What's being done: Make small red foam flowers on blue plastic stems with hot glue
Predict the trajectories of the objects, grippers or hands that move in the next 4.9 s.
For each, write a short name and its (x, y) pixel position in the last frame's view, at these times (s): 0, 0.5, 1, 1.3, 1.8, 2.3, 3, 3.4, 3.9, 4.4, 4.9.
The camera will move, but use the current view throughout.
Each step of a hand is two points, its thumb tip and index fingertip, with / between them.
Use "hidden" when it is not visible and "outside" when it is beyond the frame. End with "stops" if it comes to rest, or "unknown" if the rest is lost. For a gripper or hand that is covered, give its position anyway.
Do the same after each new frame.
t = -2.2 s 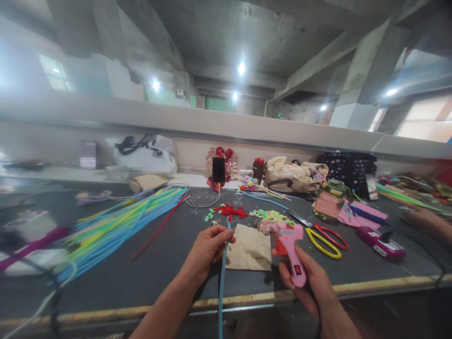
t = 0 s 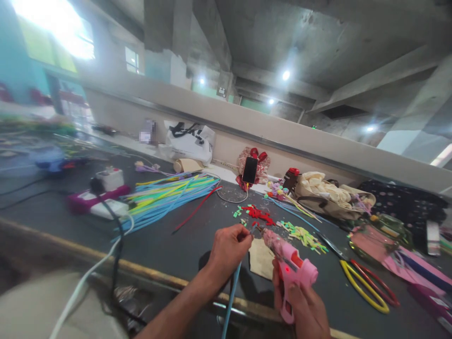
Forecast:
pink hot glue gun: (292, 267) (291, 267) (292, 266) (290, 271) (291, 271) (308, 284) stops
blue stem with red flower tip: (234, 282) (235, 281) (234, 281) (234, 280) (229, 269) (234, 268) (197, 257) (209, 277) (224, 281) stops
small red foam piece: hidden hidden hidden hidden hidden hidden hidden (260, 264) (239, 255) (237, 253) (241, 246)
left hand: (248, 237)/(251, 245) (248, 237)/(252, 245) (249, 238)/(252, 245) (250, 237)/(252, 245) (251, 224)/(242, 230) (260, 224)/(249, 229) (219, 210)/(210, 216) (231, 237)/(220, 247) (237, 252)/(231, 263) (240, 254)/(230, 263) (239, 261)/(232, 272)
right hand: (289, 283)/(272, 272) (288, 284)/(274, 276) (289, 282)/(272, 277) (289, 291)/(272, 284) (286, 284)/(285, 265) (257, 267)/(253, 246) (264, 272)/(260, 278) (263, 260)/(262, 262) (244, 254)/(242, 260) (239, 257)/(236, 261) (239, 252)/(238, 265)

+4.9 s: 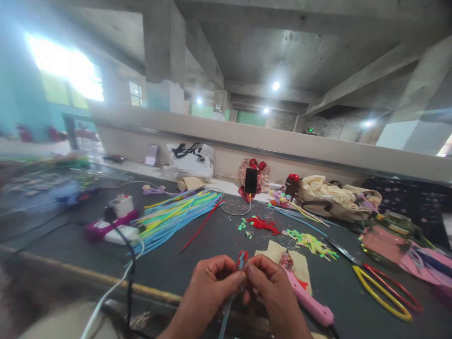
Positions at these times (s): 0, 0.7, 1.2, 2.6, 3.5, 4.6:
blue stem with red flower tip: (230, 298) (226, 293) (222, 305) (187, 286) (188, 287) (251, 271)
small red foam piece: (245, 258) (233, 247) (243, 257) (266, 267) (264, 270) (259, 265)
left hand: (245, 274)/(239, 286) (239, 263)/(235, 271) (247, 274)/(236, 285) (251, 271)/(256, 283) (250, 275)/(257, 287) (255, 272)/(248, 285)
right hand: (244, 265)/(245, 278) (258, 258)/(256, 275) (250, 280)/(246, 276) (273, 265)/(269, 268) (269, 268)/(265, 271) (266, 278)/(261, 247)

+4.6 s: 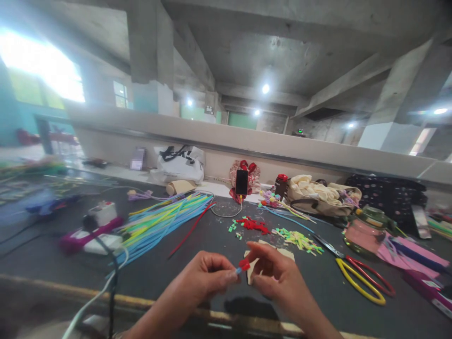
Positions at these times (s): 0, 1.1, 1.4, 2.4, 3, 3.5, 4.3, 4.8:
blue stem with red flower tip: (237, 272) (235, 276) (235, 275) (234, 280) (235, 279) (217, 269) (222, 258) (221, 258)
small red foam piece: (244, 266) (243, 267) (243, 266) (242, 272) (243, 270) (223, 259) (226, 246) (225, 245)
left hand: (240, 272)/(234, 286) (236, 275)/(227, 288) (236, 273)/(227, 288) (236, 280)/(230, 294) (236, 281)/(232, 293) (219, 264)/(216, 288) (223, 258)/(224, 272) (223, 259)/(225, 272)
right hand: (252, 278)/(248, 247) (235, 281)/(233, 264) (236, 279)/(233, 267) (234, 288)/(232, 268) (234, 284)/(234, 276) (239, 267)/(232, 252) (227, 253)/(229, 253) (226, 250)/(228, 252)

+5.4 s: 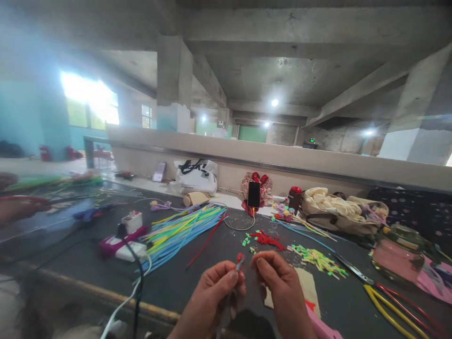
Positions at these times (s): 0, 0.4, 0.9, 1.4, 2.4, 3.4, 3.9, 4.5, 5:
blue stem with red flower tip: (231, 288) (221, 311) (197, 326) (212, 331) (218, 330) (207, 313) (219, 315) (202, 320) (196, 330)
small red foam piece: (240, 257) (235, 256) (225, 256) (232, 258) (235, 264) (217, 251) (232, 263) (224, 253) (228, 259)
small red foam piece: hidden hidden hidden (243, 275) (241, 284) (225, 265) (240, 280) (239, 280) hidden
left hand: (241, 270)/(241, 282) (237, 269)/(238, 279) (229, 267)/(226, 276) (238, 272)/(234, 281) (242, 279)/(240, 291) (227, 265)/(223, 272) (238, 279)/(235, 292) (225, 266)/(232, 271) (230, 274)/(234, 275)
right hand: (258, 259)/(253, 264) (264, 276)/(267, 291) (248, 281)/(244, 287) (248, 274)/(248, 281) (244, 280)/(246, 290) unknown

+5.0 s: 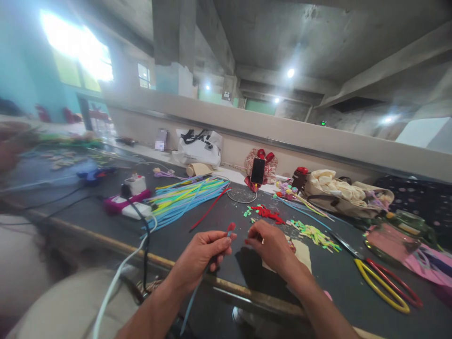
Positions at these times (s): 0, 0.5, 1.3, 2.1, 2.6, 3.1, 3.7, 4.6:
blue stem with red flower tip: (200, 281) (204, 270) (206, 263) (218, 273) (231, 267) (233, 268) (236, 274) (248, 281)
small red foam piece: (232, 226) (231, 217) (232, 210) (238, 224) (234, 220) (238, 228) (251, 254) (281, 243)
left hand: (233, 239)/(236, 240) (235, 228)/(238, 229) (235, 219)/(237, 221) (242, 236)/(241, 244) (235, 235)/(243, 235) (240, 242)/(241, 242) (249, 262)/(251, 267) (277, 254)/(276, 259)
right hand: (250, 240)/(250, 241) (245, 230)/(237, 233) (261, 226)/(254, 222) (240, 249)/(234, 258) (235, 259)/(229, 258) (234, 256)/(229, 261) (262, 268)/(258, 247) (299, 281)/(295, 264)

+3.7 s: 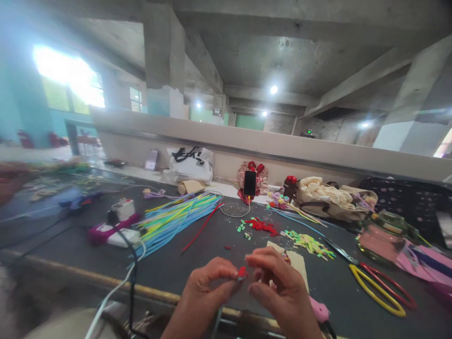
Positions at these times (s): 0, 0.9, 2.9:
pink hot glue gun: (309, 300) (288, 280) hidden
blue stem with red flower tip: (227, 297) (242, 302) (234, 291)
small red foam piece: (242, 272) (273, 256) (234, 245)
left hand: (240, 282)/(242, 286) (270, 269)/(269, 275) (236, 257)/(233, 268)
right hand: (251, 286)/(247, 265) (296, 296)/(291, 277) unknown

